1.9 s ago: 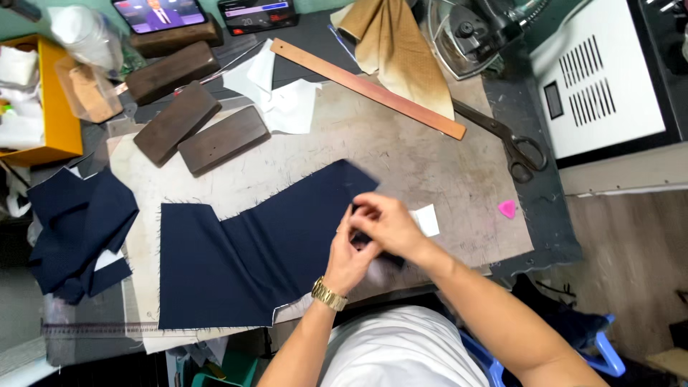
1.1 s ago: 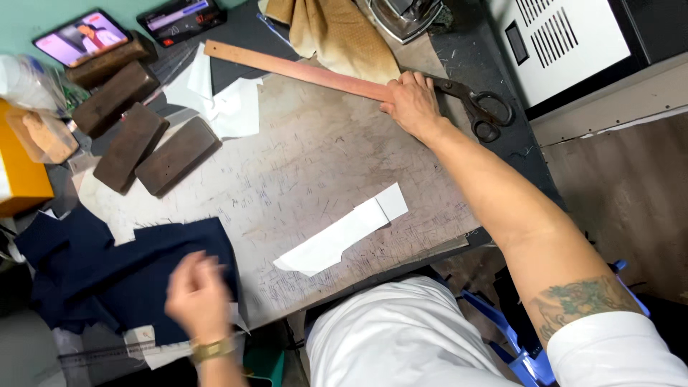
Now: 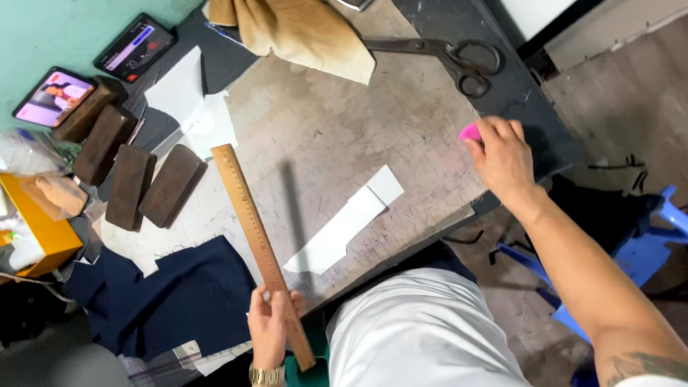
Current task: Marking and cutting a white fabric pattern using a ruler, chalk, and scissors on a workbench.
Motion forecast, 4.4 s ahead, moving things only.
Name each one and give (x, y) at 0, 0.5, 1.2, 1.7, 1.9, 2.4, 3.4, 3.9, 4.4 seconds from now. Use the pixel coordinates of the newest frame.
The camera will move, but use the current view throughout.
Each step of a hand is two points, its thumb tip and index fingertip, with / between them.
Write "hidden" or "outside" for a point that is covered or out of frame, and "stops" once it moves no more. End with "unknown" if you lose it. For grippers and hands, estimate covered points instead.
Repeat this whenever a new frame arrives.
wooden ruler: (263, 256) (316, 205) (326, 204) (324, 202) (328, 190) (335, 179) (339, 201) (345, 207) (346, 206)
pink tailor's chalk: (470, 133) (399, 197) (402, 195) (416, 210) (411, 202) (411, 204) (418, 213) (413, 236) (414, 240)
left hand: (281, 289)/(280, 277) (319, 228)/(317, 222) (328, 224)/(324, 216) (322, 225)/(320, 216) (316, 212)/(316, 203) (320, 199)/(321, 194) (322, 223)/(325, 212) (329, 225)/(331, 216) (329, 224)/(332, 214)
right hand: (466, 143)/(476, 125) (392, 199)/(393, 201) (395, 196)/(391, 196) (408, 203)/(402, 210) (418, 196)/(409, 195) (420, 199)/(408, 203) (427, 207)/(417, 209) (416, 235)/(413, 231) (415, 237)/(413, 237)

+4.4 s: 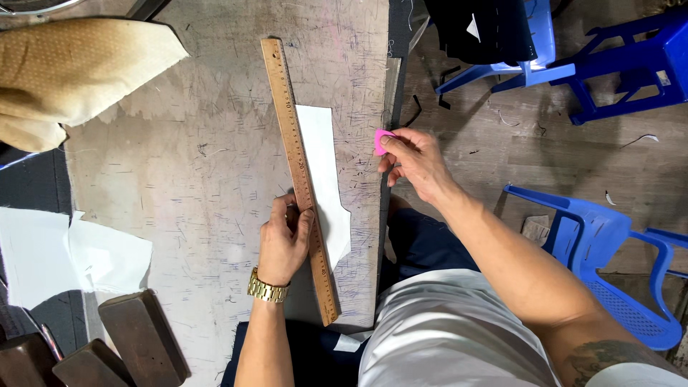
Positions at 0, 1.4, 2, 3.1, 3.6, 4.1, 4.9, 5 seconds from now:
wooden ruler: (300, 181) (299, 180) (296, 181) (297, 179) (204, 204) (207, 223) stops
pink tailor's chalk: (382, 141) (372, 147) (315, 129) (334, 288) (361, 155) stops
large black scissors: (151, 9) (151, 9) (151, 9) (151, 9) (151, 9) outside (272, 81) (266, 97)
long white fabric pattern strip: (325, 185) (325, 185) (325, 185) (325, 185) (325, 185) (325, 185) (328, 214) (328, 214)
left hand: (306, 212)/(299, 202) (302, 213)/(299, 200) (305, 215)/(298, 201) (304, 212)/(296, 200) (217, 231)/(206, 218) (275, 252)/(264, 251) (338, 154)/(324, 156) (336, 155)/(324, 156)
right hand: (380, 138)/(378, 141) (372, 143)/(370, 139) (317, 131)/(313, 130) (335, 295)/(336, 299) (362, 138)/(364, 127) outside outside outside

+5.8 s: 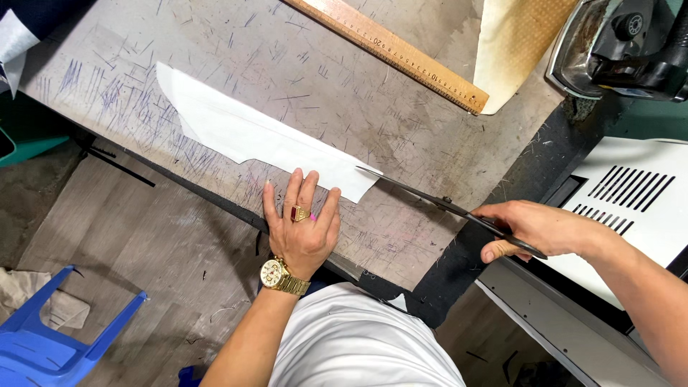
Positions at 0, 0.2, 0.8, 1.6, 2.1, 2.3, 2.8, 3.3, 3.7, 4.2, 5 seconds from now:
large black scissors: (449, 206) (449, 209) (430, 199) (421, 194) (399, 186) (399, 187) (370, 174) (373, 170) (340, 159) (339, 158) (334, 132)
long white fabric pattern strip: (260, 137) (261, 137) (262, 134) (262, 131) (263, 133) (262, 133) (262, 130) (265, 132) (266, 135) (262, 134) (289, 144)
left hand: (333, 200)/(339, 191) (333, 201)/(338, 191) (334, 200)/(340, 191) (334, 197)/(338, 190) (334, 201)/(337, 190) (334, 201)/(337, 190) (333, 201)/(336, 190) (266, 176)/(266, 168) (265, 167)/(264, 161) (263, 166)/(263, 160) (253, 170)/(259, 173)
right hand: (476, 258)/(478, 245) (476, 258)/(481, 250) (456, 254)/(451, 224) (457, 249)/(445, 222) (424, 242)/(438, 221) (428, 242)/(441, 224) (399, 231)/(408, 204) (408, 225)/(416, 199) (375, 218)/(391, 195) (377, 218)/(387, 195) (389, 175)/(387, 164)

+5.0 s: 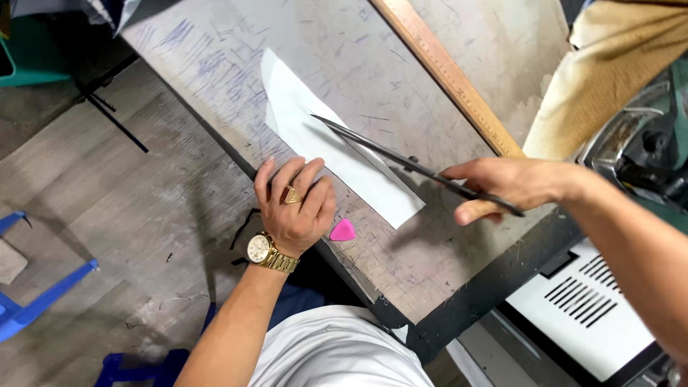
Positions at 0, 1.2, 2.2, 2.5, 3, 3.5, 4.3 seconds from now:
large black scissors: (414, 167) (369, 263) (300, 259) (234, 240) (239, 187) (239, 183) (308, 338)
curved white fabric offcut: hidden (308, 94) (308, 94) (306, 107) (311, 108) (309, 104) (338, 138)
left hand: (325, 180)/(328, 184) (270, 123)/(283, 124) (263, 145)/(252, 148) (287, 109)/(287, 107) (304, 111)/(311, 112) (297, 106)/(305, 111) (287, 97)/(282, 96)
right hand: (459, 220)/(440, 205) (380, 305)/(366, 315) (272, 322)/(261, 312) (183, 287)/(166, 270) (172, 217)/(167, 193) (165, 197)/(156, 186) (252, 348)/(250, 332)

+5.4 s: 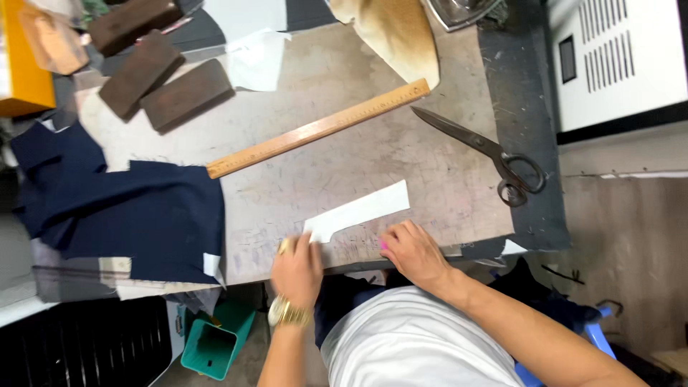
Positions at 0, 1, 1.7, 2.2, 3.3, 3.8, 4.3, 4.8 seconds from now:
pink tailor's chalk: (384, 245) (435, 219) (542, 264) (611, 281) (467, 191) stops
long white fabric pattern strip: (357, 212) (227, 124) (192, 96) stops
wide white fabric piece: (247, 15) (247, 15) (247, 15) (247, 15) (247, 15) (242, 4) (306, 99) (316, 180)
left hand: (314, 242)/(311, 233) (283, 172)/(283, 146) (250, 158)/(241, 133) (458, 267)/(467, 217) (270, 82)/(268, 82) (262, 19)/(257, 18) (294, 98)/(300, 95) (262, 118)/(265, 110)
right hand: (384, 252)/(387, 242) (430, 219)/(433, 216) (538, 264)/(538, 259) (604, 280)/(603, 274) (469, 193)/(490, 188) (316, 127)/(321, 121) (321, 116)/(335, 90) (357, 184)/(360, 174)

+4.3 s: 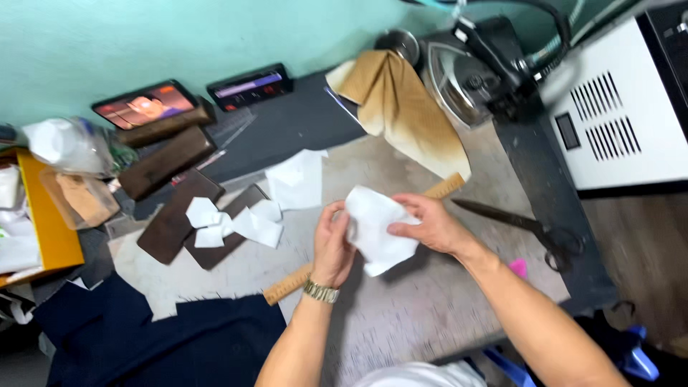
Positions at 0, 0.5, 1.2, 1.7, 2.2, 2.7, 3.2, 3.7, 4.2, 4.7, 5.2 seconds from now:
wide white fabric piece: (378, 228) (410, 311) (485, 377) stops
creased white fabric piece: (297, 181) (297, 181) (414, 297) (442, 316) (428, 303) (443, 354) (406, 312) (403, 316) (398, 303) stops
left hand: (348, 213)/(347, 205) (315, 235)/(314, 225) (367, 305)/(395, 294) (401, 315)/(402, 313) (425, 319)/(419, 306) (426, 336)/(435, 334) (378, 307)/(378, 295) (372, 307)/(372, 298) (370, 302)/(362, 304) (354, 305)/(357, 302) (357, 304)/(359, 298)
right hand: (384, 232)/(385, 199) (418, 280)/(414, 266) (405, 311)/(401, 299) (426, 297)/(416, 296) (438, 268)/(417, 268) (432, 344)/(403, 308) (412, 304)/(402, 282) (416, 299)/(423, 294) (422, 275)/(422, 260) (425, 276)/(425, 261) (435, 267)/(437, 250)

